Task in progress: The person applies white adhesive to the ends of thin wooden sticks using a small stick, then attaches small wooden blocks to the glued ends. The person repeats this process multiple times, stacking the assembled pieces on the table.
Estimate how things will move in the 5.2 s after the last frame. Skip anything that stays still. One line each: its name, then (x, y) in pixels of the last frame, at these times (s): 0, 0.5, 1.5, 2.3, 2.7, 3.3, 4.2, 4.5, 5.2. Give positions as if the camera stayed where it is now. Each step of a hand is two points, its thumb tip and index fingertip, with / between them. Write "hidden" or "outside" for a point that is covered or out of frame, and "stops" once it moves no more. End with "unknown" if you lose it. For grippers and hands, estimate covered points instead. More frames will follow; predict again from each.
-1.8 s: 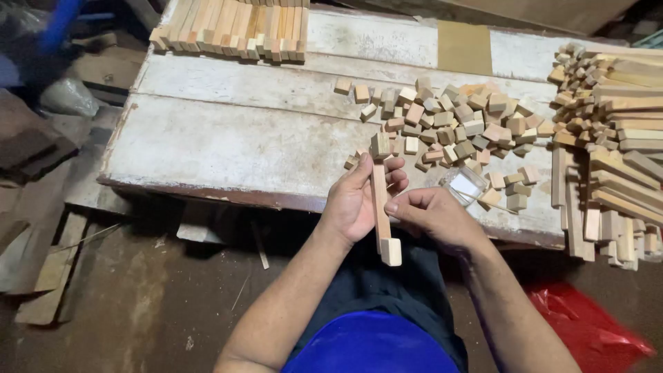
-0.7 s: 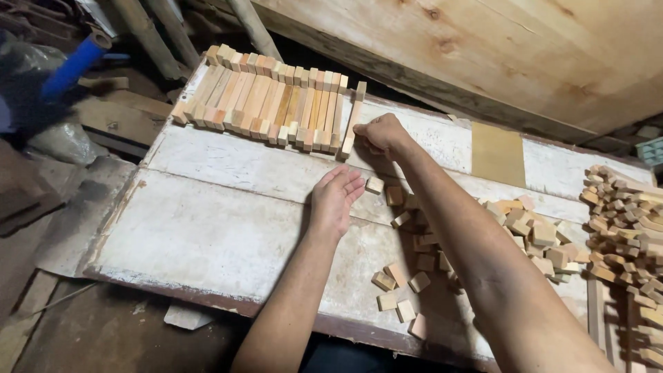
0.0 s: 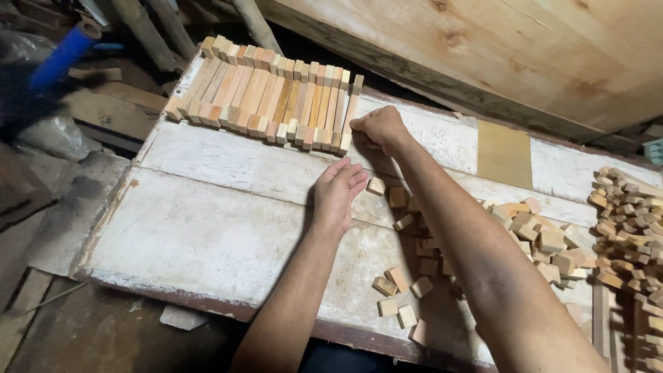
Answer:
left hand: (356, 166)/(346, 159) (353, 165)/(345, 157) (439, 298)/(449, 280) (487, 313)/(492, 301) (600, 345)/(599, 329) (602, 349)/(593, 336) (462, 345)/(468, 335) (463, 352)/(468, 333) (457, 350)/(456, 331)
right hand: (352, 122)/(358, 127) (350, 121)/(355, 126) (513, 329)/(510, 320) (571, 290)/(573, 277) (650, 343)/outside outside outside/(568, 360) (558, 371)/(557, 365) (551, 369)/(548, 366)

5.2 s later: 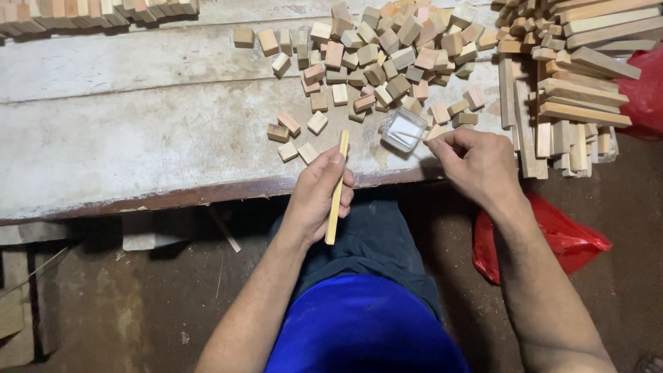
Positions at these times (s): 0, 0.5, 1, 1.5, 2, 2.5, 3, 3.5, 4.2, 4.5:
yellow wooden stick: (337, 186) (343, 192) (345, 196) (353, 199) (356, 204) (343, 203) (340, 209) stops
thin glue applicator stick: (420, 139) (420, 139) (424, 138) (423, 154) (405, 162) (403, 157) (398, 163) stops
left hand: (340, 158)/(348, 148) (347, 162)/(357, 159) (354, 168)/(362, 157) (357, 169)/(369, 156) (362, 173)/(375, 163) (343, 166)/(368, 172) (341, 168)/(363, 180) (344, 170)/(368, 182) stops
right hand: (435, 145)/(434, 145) (439, 144)/(436, 146) (441, 140)/(441, 144) (442, 160)/(438, 166) (429, 169)/(425, 170) (428, 169)/(423, 172) (419, 172)/(419, 167) (421, 170)/(418, 168) (421, 165)/(415, 172) (420, 167)/(414, 172)

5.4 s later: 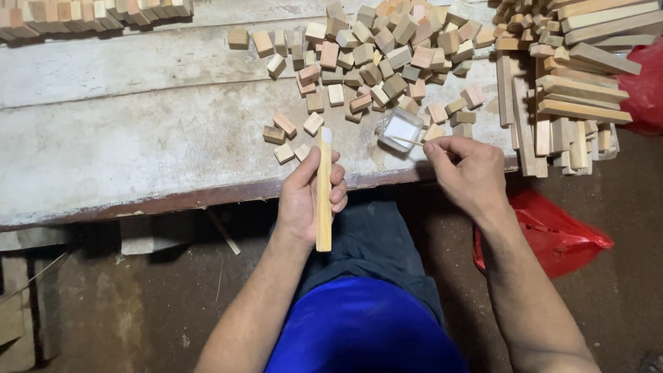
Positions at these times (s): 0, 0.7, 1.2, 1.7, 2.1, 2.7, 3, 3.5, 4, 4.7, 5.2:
yellow wooden stick: (324, 190) (325, 154) (324, 156) (324, 157) (324, 159) (321, 161) (329, 176) (350, 175) (327, 174) (326, 165) (334, 163)
thin glue applicator stick: (414, 143) (368, 210) (367, 211) (368, 214) (370, 210) (371, 225) (430, 146) (425, 152) stops
small pale wooden block: hidden hidden hidden hidden hidden hidden hidden hidden hidden (362, 112) (362, 135)
left hand: (315, 148)/(337, 155) (307, 112)/(333, 116) (305, 114)/(332, 116) (307, 114)/(333, 117) (307, 116)/(332, 119) (304, 118)/(331, 121) (320, 133)/(342, 142) (344, 131)/(367, 139) (316, 130)/(338, 136) (321, 139)/(332, 131) (333, 156)/(337, 139)
right hand: (430, 145)/(427, 144) (397, 209)/(394, 203) (390, 216)/(389, 205) (388, 220)/(388, 208) (393, 216)/(394, 203) (391, 229)/(391, 217) (453, 159)/(456, 146) (425, 103)/(430, 84) (350, 43)/(373, 37) (375, 119)/(371, 118) (368, 148)/(366, 148)

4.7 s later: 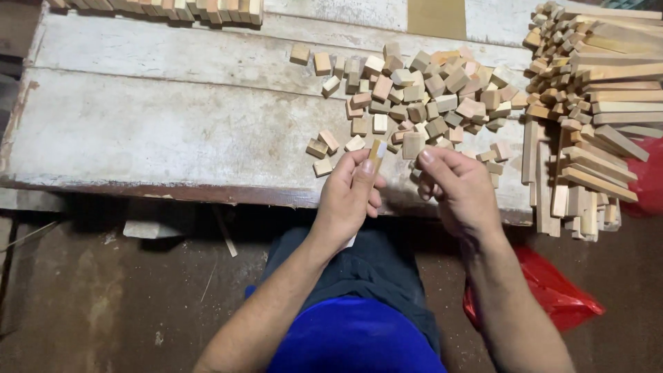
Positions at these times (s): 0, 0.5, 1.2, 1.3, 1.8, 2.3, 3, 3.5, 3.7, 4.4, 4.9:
yellow wooden stick: (366, 186) (378, 186) (371, 200) (373, 202) (377, 208) (379, 211) (373, 238) (376, 242) (376, 243) (384, 252) (382, 252)
small pale wooden block: (412, 145) (406, 166) (405, 181) (407, 180) (409, 186) (412, 187) (407, 190) (401, 185) (401, 187) (404, 198) (398, 196)
left hand: (368, 162)/(376, 156) (381, 180)/(385, 165) (403, 202)/(394, 171) (404, 203)/(395, 171) (409, 207)/(402, 173) (410, 208)/(406, 176) (389, 183)/(401, 201) (387, 184)/(400, 196) (386, 187)/(399, 198) (395, 199)/(410, 210) (387, 197)/(401, 208)
right hand: (425, 154)/(417, 153) (412, 179)/(407, 179) (404, 193)/(413, 164) (406, 196)/(415, 160) (412, 197)/(413, 164) (409, 194)/(410, 164) (406, 190)/(392, 180) (396, 186)/(392, 196) (393, 191)/(391, 197) (407, 210)/(386, 192) (400, 203)/(383, 191)

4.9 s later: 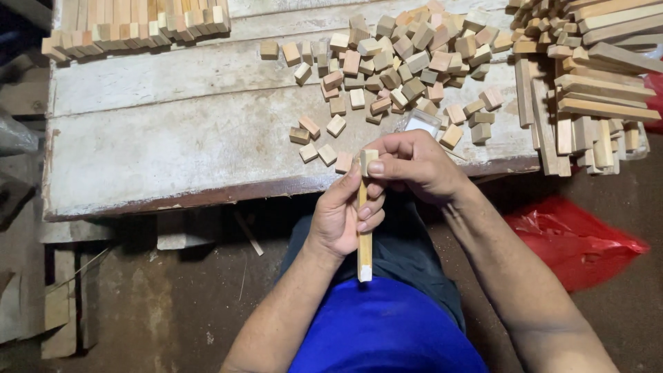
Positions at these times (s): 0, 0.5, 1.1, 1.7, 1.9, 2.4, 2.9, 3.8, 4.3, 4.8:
yellow wooden stick: (364, 220) (365, 215) (368, 218) (356, 176) (364, 193) (374, 251) (381, 193) (382, 202) (383, 203) (384, 207)
small pale wooden block: (370, 163) (364, 154) (374, 162) (311, 137) (321, 179) (326, 280) (372, 249) (360, 264) (360, 267) (365, 272)
small grayish wooden block: (481, 133) (481, 133) (481, 133) (481, 133) (481, 133) (481, 133) (479, 132) (417, 174) (411, 177) (405, 170)
left hand: (360, 167)/(375, 174) (354, 161)/(374, 165) (373, 176)/(389, 173) (342, 161)/(344, 141) (331, 191)/(335, 156) (390, 252)/(403, 219) (388, 178)/(387, 154) (397, 189)/(402, 162) (420, 192)/(410, 164) (410, 186)/(406, 165)
right hand: (369, 169)/(357, 162) (363, 160)/(362, 162) (375, 171)/(364, 162) (373, 201)/(369, 200) (388, 210)/(393, 212) (391, 223)/(404, 225) (479, 129)/(502, 136) (427, 169)/(436, 179) (415, 167)/(428, 181) (411, 169)/(402, 152)

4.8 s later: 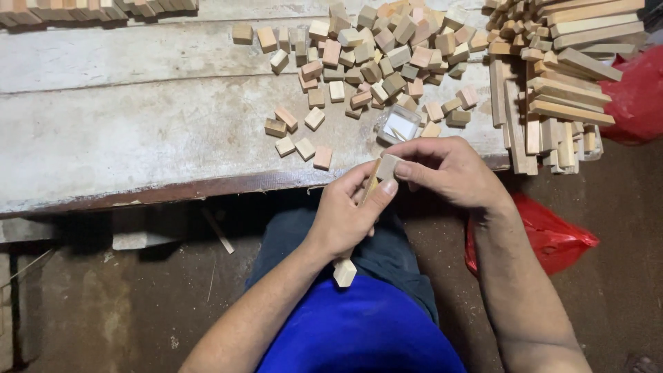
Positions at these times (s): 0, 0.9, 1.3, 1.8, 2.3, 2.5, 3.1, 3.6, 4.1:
yellow wooden stick: (365, 205) (360, 234) (357, 233) (356, 232) (360, 235) (361, 234) (362, 207) (321, 153) outside
small pale wooden block: (345, 273) (351, 295) (349, 294) (346, 294) (352, 298) (352, 298) (359, 266) (339, 210) (254, 39)
small grayish wooden block: (387, 167) (390, 177) (390, 179) (390, 183) (394, 182) (394, 183) (369, 142) (301, 83) outside
left hand: (393, 183)/(387, 162) (375, 174)/(392, 182) (374, 177)/(390, 186) (376, 178)/(390, 186) (381, 180)/(399, 189) (381, 181)/(398, 189) (369, 179)/(386, 172) (312, 125)/(325, 116) (209, 53)/(223, 48)
right hand: (394, 166)/(383, 149) (395, 181)/(381, 159) (396, 184)/(383, 164) (392, 190)/(373, 171) (397, 187)/(377, 169) (397, 189)/(377, 169) (394, 146)/(378, 131) (324, 157)/(329, 161) outside/(262, 6)

